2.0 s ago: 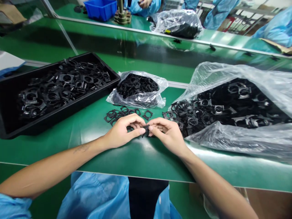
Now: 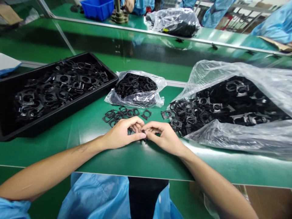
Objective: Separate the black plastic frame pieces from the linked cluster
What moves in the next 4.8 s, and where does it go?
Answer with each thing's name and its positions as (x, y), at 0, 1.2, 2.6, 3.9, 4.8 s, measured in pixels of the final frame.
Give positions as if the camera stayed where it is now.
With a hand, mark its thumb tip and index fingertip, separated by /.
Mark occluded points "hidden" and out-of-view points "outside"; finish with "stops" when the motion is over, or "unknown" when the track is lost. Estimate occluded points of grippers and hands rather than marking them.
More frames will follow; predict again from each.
black plastic frame piece: (144, 135) (144, 126) stops
left hand: (146, 135)/(144, 130) (142, 122)/(140, 122) (142, 126)/(141, 125) stops
right hand: (143, 132)/(140, 133) (146, 125)/(146, 124) stops

